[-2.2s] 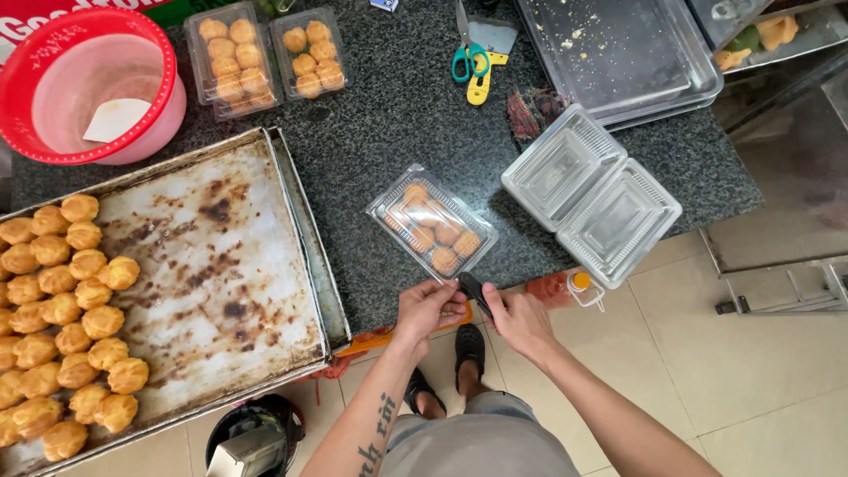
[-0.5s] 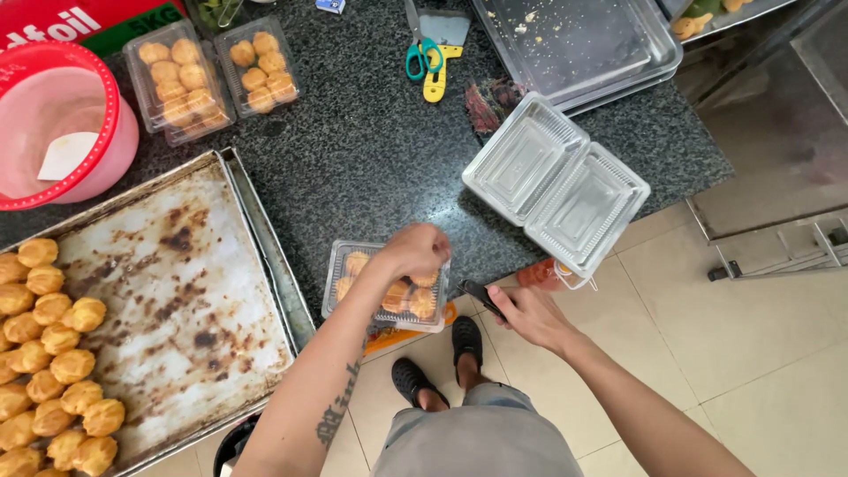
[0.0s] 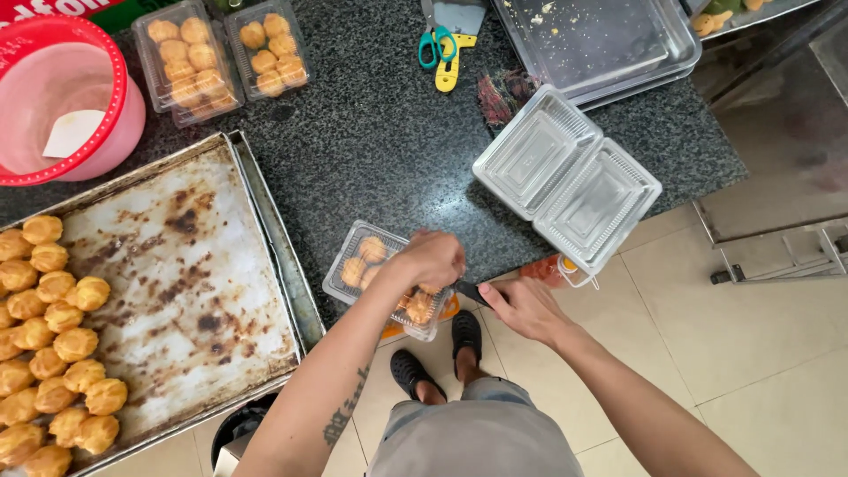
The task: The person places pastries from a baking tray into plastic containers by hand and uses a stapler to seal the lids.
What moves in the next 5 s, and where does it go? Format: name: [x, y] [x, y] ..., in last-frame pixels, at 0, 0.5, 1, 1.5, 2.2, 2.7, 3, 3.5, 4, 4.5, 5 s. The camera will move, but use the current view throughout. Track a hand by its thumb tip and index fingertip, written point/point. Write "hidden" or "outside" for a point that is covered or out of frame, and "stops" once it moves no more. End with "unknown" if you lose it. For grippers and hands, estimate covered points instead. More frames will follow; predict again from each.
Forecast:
clear plastic clamshell container: [388, 278] [384, 275] [384, 248] [317, 170] [299, 77] [278, 40] [265, 26] [248, 36] stops
black stapler: [472, 291] [465, 289] [458, 228] [438, 220] stops
stack of empty clamshell containers: [567, 178] [567, 178] [567, 178] [567, 178] [567, 178] [567, 178] [567, 178] [567, 178] [567, 178] [536, 186] [541, 183]
left hand: [457, 270]/[457, 269] [454, 267]/[456, 268] [382, 226]/[349, 234] [280, 189]/[274, 176] [227, 208]/[184, 186] [172, 214]/[159, 193] [172, 210]/[165, 188] [321, 64]/[300, 5] [620, 233]/[605, 216] [619, 239]/[608, 226] [616, 193]/[609, 184]
right hand: [481, 287]/[502, 312] [476, 289]/[495, 311] [455, 246]/[476, 227] [393, 228]/[402, 224] [300, 46]/[311, 65] [280, 5]/[290, 11] outside [353, 40]/[338, 66] [722, 164]/[686, 160] [633, 223]/[621, 219] [621, 196]/[616, 199]

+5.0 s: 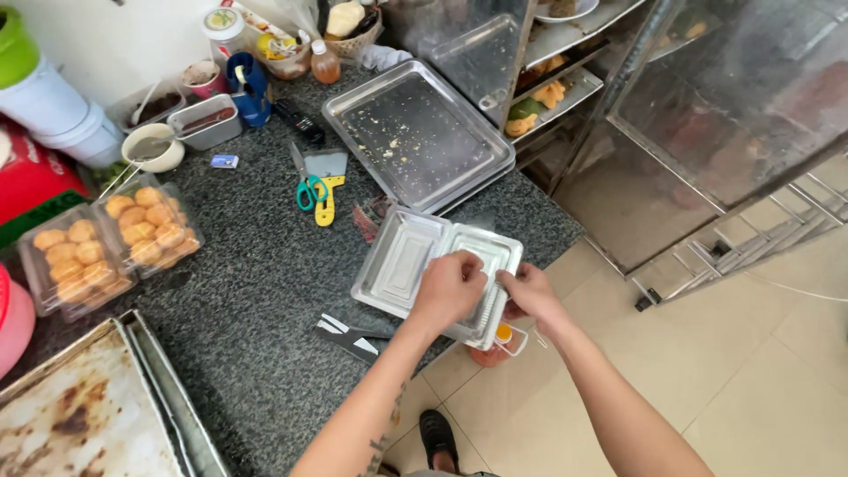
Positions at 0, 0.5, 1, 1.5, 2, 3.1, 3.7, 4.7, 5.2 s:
clear plastic clamshell container: [440, 272] [319, 247] [261, 348] [239, 364] stops
stack of empty clamshell containers: [436, 277] [443, 271] [440, 258] stops
golden puff pastry: outside outside outside outside outside [212, 333] [182, 371] stops
golden puff pastry: outside outside outside outside outside outside hidden outside [238, 321]
left hand: [482, 273]/[477, 267] [277, 252]/[281, 252] [288, 420]/[296, 395] outside outside outside outside outside outside
right hand: [498, 271]/[499, 273] [496, 261]/[510, 266] [381, 247]/[390, 230] [105, 391]/[105, 369] outside [206, 335]/[205, 320] [102, 382]/[103, 368] outside [234, 339]/[232, 310]

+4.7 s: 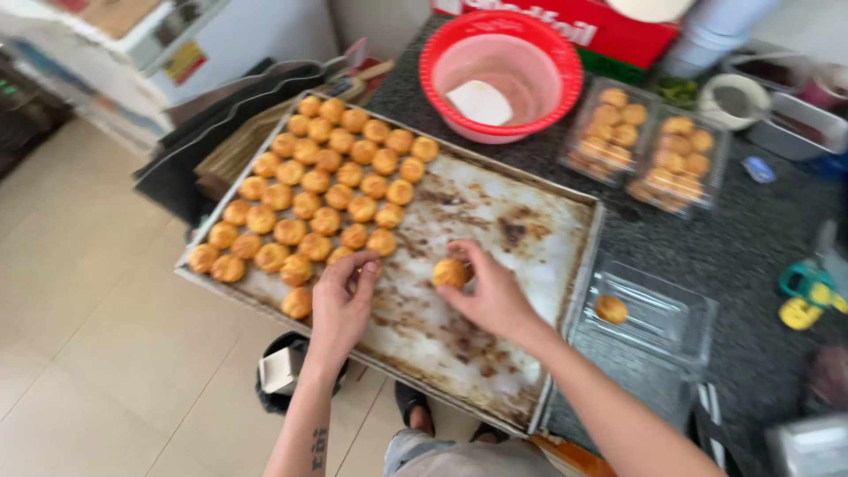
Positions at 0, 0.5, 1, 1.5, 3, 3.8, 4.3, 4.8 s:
golden puff pastry: [449, 274] [662, 319] [644, 323] stops
golden puff pastry: [343, 317] [343, 317] [342, 313] [342, 309] [676, 340] stops
golden puff pastry: [330, 292] [330, 292] [330, 292] [330, 292] [330, 292] [327, 287] [411, 266] [647, 278]
left hand: [372, 264]/[373, 253] [523, 277]/[524, 266] [395, 250]/[397, 241] [264, 309]/[270, 298] [487, 289]/[485, 269] [260, 298]/[263, 284] [321, 276]/[324, 263] [534, 258]/[535, 244]
right hand: [439, 290]/[452, 251] [648, 330]/[662, 306] [595, 262]/[597, 247] [334, 327]/[336, 290] [660, 291]/[660, 282] [329, 304]/[305, 273] [404, 288]/[401, 250] [643, 278]/[664, 267]

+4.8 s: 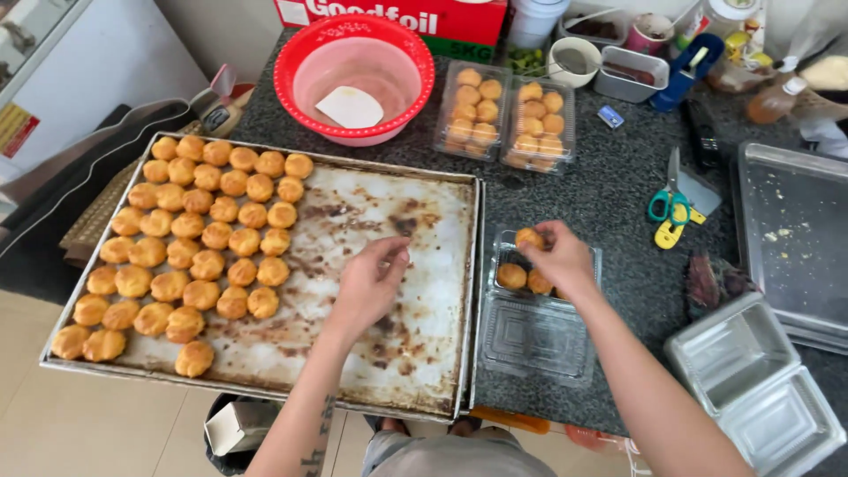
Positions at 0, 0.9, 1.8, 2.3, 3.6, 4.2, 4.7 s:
golden puff pastry: [530, 241] [513, 251] stops
golden puff pastry: [262, 302] [262, 302] [353, 252] [551, 253] [541, 255] stops
golden puff pastry: [272, 270] [272, 270] [272, 270] [272, 270] [273, 272] [479, 225] [567, 265]
left hand: [404, 252]/[405, 238] [192, 304]/[198, 293] [263, 279]/[269, 267] [404, 265]/[405, 252] [201, 299]/[207, 286] [348, 254]/[350, 241] [417, 263]/[417, 250]
right hand: [522, 243]/[539, 227] [290, 295]/[286, 262] [337, 265]/[354, 238] [542, 249]/[570, 245] [273, 289]/[268, 252] [470, 229]/[492, 214] [559, 262]/[583, 257]

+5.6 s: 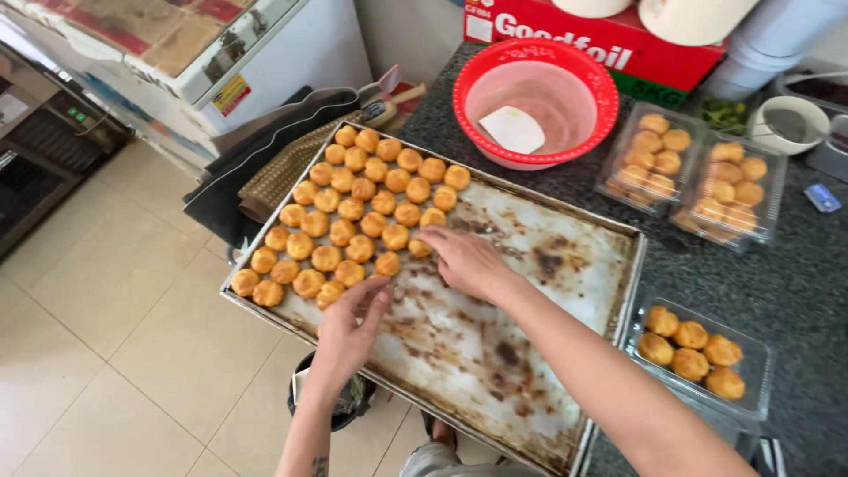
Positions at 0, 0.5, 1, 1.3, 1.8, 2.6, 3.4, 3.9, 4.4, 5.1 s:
black stapler: [771, 458] [771, 458] [771, 458] [771, 458] [771, 458] [771, 458] outside outside outside outside
clear plastic clamshell container: [689, 382] [689, 382] [689, 382] [689, 382] [689, 382] [689, 382] [680, 402] [717, 457] outside outside
golden puff pastry: [655, 348] [655, 348] [655, 348] [655, 348] [655, 348] [655, 348] [655, 348] [694, 417] outside hidden
golden puff pastry: [689, 364] [689, 364] [689, 364] [689, 364] [689, 364] [689, 364] [689, 364] [732, 439] outside hidden
golden puff pastry: [725, 383] [725, 383] [725, 383] [725, 383] [725, 383] [725, 383] [725, 383] [766, 462] outside hidden
golden puff pastry: [661, 321] [661, 321] [661, 321] [661, 321] [661, 321] [661, 321] [661, 321] [704, 387] outside hidden
golden puff pastry: [690, 335] [690, 335] [690, 335] [690, 335] [690, 335] [690, 335] [690, 335] [737, 408] outside hidden
golden puff pastry: [722, 350] [722, 350] [722, 350] [722, 350] [722, 350] [722, 350] [722, 350] [775, 434] [787, 476] hidden
golden puff pastry: [420, 245] [429, 260] [489, 267] [679, 315] [793, 375] [755, 367] [752, 370] [805, 451] outside hidden
left hand: [384, 295]/[384, 283] [370, 289]/[375, 276] [428, 288]/[432, 276] [585, 316]/[587, 300] [761, 375]/[770, 363] [732, 366]/[742, 353] outside outside outside/[806, 425] outside
right hand: [442, 259]/[419, 235] [418, 288]/[422, 239] [482, 285]/[486, 252] [674, 333]/[695, 295] [793, 392]/[819, 361] [760, 381]/[774, 359] outside outside outside outside

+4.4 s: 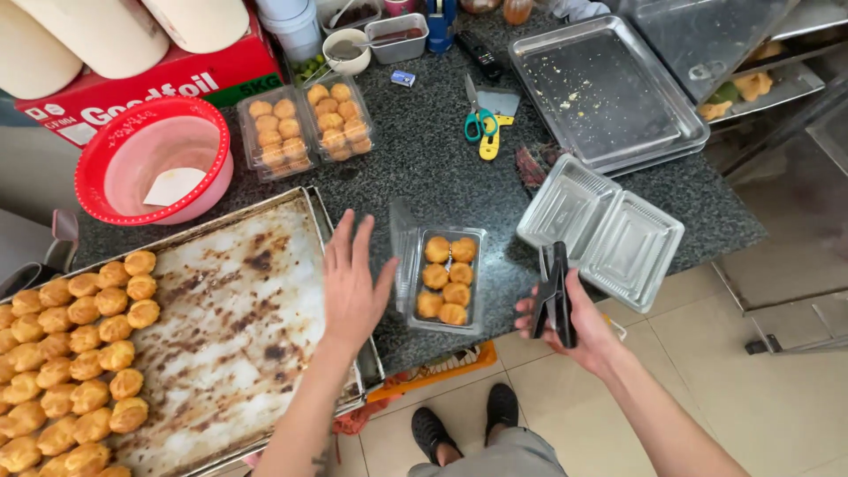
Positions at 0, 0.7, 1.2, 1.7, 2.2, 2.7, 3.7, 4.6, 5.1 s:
black stapler: [554, 294] [552, 323] [529, 328] [521, 327] [549, 326] [522, 327] [507, 325] [572, 307] [555, 324]
clear plastic clamshell container: [440, 276] [482, 285] [489, 291] [490, 290] [460, 266] [457, 261] [460, 264] [448, 294] [449, 308]
left hand: [395, 260]/[368, 220] [495, 284]/[489, 259] [500, 290]/[497, 263] [502, 289]/[498, 262] [447, 289]/[422, 265] [480, 308]/[485, 317] [483, 315]/[487, 327] [490, 260]/[475, 241] [510, 280]/[505, 286]
right hand: [577, 270]/[534, 293] [562, 305]/[558, 339] [540, 318]/[545, 347] [532, 317]/[546, 352] [562, 309]/[556, 344] [533, 316]/[540, 353] [518, 319]/[531, 355] [558, 315]/[553, 318] [565, 308]/[564, 344]

